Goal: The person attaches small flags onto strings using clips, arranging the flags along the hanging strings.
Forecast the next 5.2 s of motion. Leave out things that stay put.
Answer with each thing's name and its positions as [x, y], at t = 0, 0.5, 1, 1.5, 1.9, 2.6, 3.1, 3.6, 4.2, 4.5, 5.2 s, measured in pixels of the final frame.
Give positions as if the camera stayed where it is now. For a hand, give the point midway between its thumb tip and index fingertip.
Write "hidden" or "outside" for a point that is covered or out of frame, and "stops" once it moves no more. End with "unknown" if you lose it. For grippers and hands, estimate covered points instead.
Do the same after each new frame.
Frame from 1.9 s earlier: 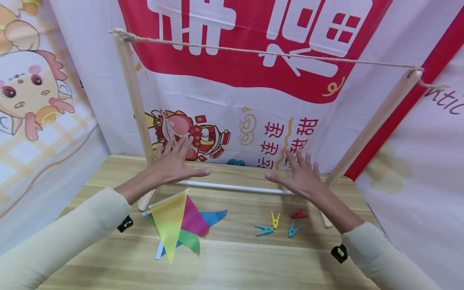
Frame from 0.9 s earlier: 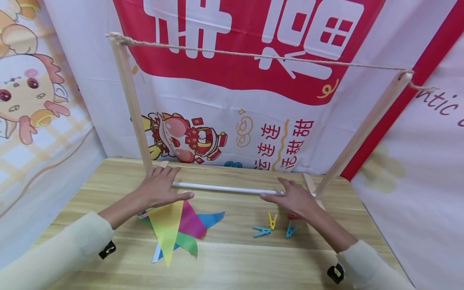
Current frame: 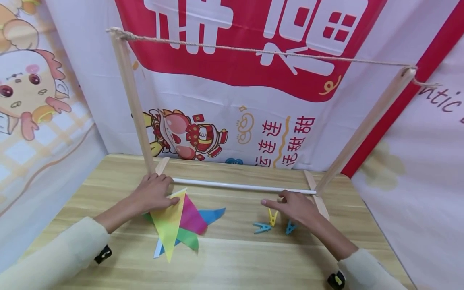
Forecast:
yellow triangular flag: [167, 220] [168, 219] [168, 216] [168, 216] [170, 217] [169, 217] [167, 213] [172, 201] [176, 189] [173, 189] [176, 184]
yellow clip: [273, 217] [273, 217] [273, 219] [274, 219] [273, 213] [270, 206] [270, 204] [270, 203] [268, 198] [266, 196] [263, 191]
left hand: [174, 192] [169, 198] [164, 201] [165, 200] [168, 198] [168, 198] [169, 190] [174, 180] [176, 173] [174, 171] [177, 167]
right hand: [268, 199] [267, 209] [266, 212] [266, 211] [263, 205] [263, 199] [264, 197] [265, 195] [264, 191] [261, 189] [258, 184]

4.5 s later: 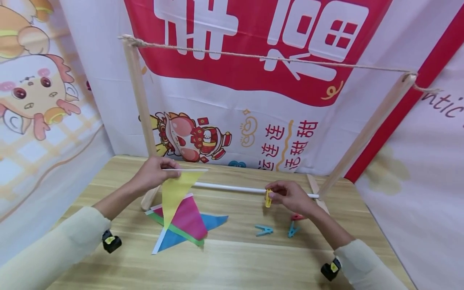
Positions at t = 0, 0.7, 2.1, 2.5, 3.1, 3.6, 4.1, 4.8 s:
yellow triangular flag: [178, 188] [180, 184] [187, 152] [189, 143] [191, 132] [188, 128] [188, 115] [185, 100]
yellow clip: [268, 198] [266, 193] [264, 165] [263, 161] [261, 152] [256, 145] [253, 133] [251, 111]
left hand: [178, 172] [182, 168] [184, 139] [186, 130] [186, 119] [184, 112] [183, 99] [175, 81]
right hand: [264, 192] [261, 186] [259, 160] [257, 157] [255, 148] [250, 142] [246, 128] [241, 106]

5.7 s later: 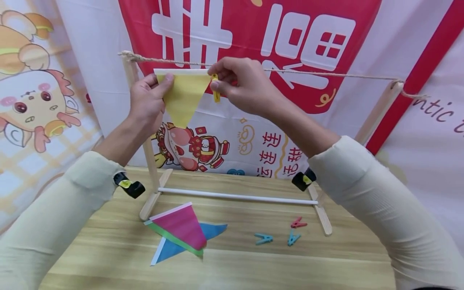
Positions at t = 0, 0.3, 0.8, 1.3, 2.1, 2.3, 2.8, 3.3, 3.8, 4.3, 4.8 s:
yellow triangular flag: [183, 92] [180, 88] [177, 87] [177, 85] stops
yellow clip: [216, 88] [210, 76] [204, 54] [185, 48] [178, 53] [176, 55] stops
left hand: [170, 73] [165, 70] [160, 66] [159, 64] [159, 63] [159, 63] [159, 63] [159, 65] [165, 72] [170, 82] [172, 98]
right hand: [207, 82] [201, 68] [194, 45] [176, 34] [169, 39] [167, 43] [166, 48] [168, 51] [175, 44] [185, 51] [195, 81]

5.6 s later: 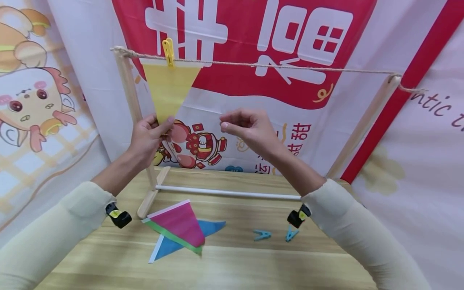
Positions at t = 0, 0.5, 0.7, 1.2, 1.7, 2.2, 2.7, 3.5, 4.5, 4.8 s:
light blue clip: [262, 234] [262, 234] [262, 234] [262, 234] [262, 234] [262, 234] [262, 234] [259, 233] [257, 229] [257, 227]
left hand: [170, 118] [172, 132] [173, 134] [175, 145] [179, 161] [183, 178] [181, 195] [174, 208] [169, 208] [173, 205]
right hand: [217, 122] [233, 147] [235, 153] [240, 168] [241, 183] [244, 202] [250, 218] [251, 232] [249, 231] [249, 229]

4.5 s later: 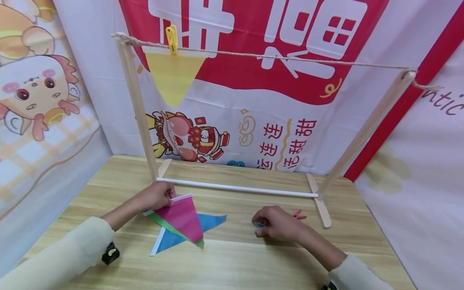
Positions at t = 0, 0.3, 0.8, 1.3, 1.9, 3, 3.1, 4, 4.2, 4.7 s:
pink triangular flag: [182, 215] [185, 215] [193, 208] [194, 202] [202, 188] [215, 167] [215, 167] [217, 158] [218, 154] [221, 147]
light blue clip: [260, 226] [259, 223] [260, 221] [261, 216] [263, 200] [260, 177] [260, 177] [257, 167] [257, 165] [256, 157]
left hand: [170, 202] [175, 199] [182, 194] [187, 185] [194, 172] [205, 149] [205, 148] [206, 138] [207, 134] [207, 128]
right hand: [250, 227] [250, 225] [252, 221] [251, 213] [254, 196] [251, 175] [251, 174] [247, 165] [247, 161] [246, 155]

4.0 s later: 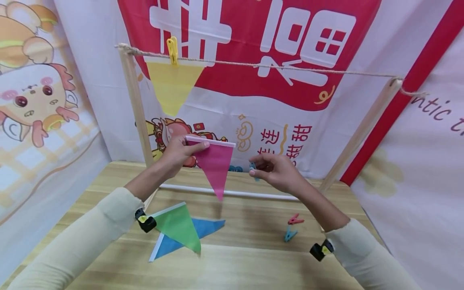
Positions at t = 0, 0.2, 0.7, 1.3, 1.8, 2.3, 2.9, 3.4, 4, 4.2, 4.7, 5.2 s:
pink triangular flag: [215, 162] [216, 158] [218, 151] [217, 150] [216, 147] [217, 140] [217, 131] [218, 125] [221, 117] [223, 114] [230, 109] [238, 105]
light blue clip: [254, 171] [253, 168] [253, 161] [251, 159] [250, 150] [249, 137] [248, 128] [247, 114] [243, 91] [243, 85] [239, 71] [243, 56]
left hand: [205, 143] [205, 139] [205, 133] [205, 130] [203, 124] [203, 115] [204, 107] [204, 101] [207, 92] [209, 89] [214, 83] [222, 78]
right hand: [245, 168] [245, 165] [244, 159] [243, 157] [242, 149] [241, 135] [241, 123] [239, 107] [234, 82] [234, 76] [231, 60] [235, 45]

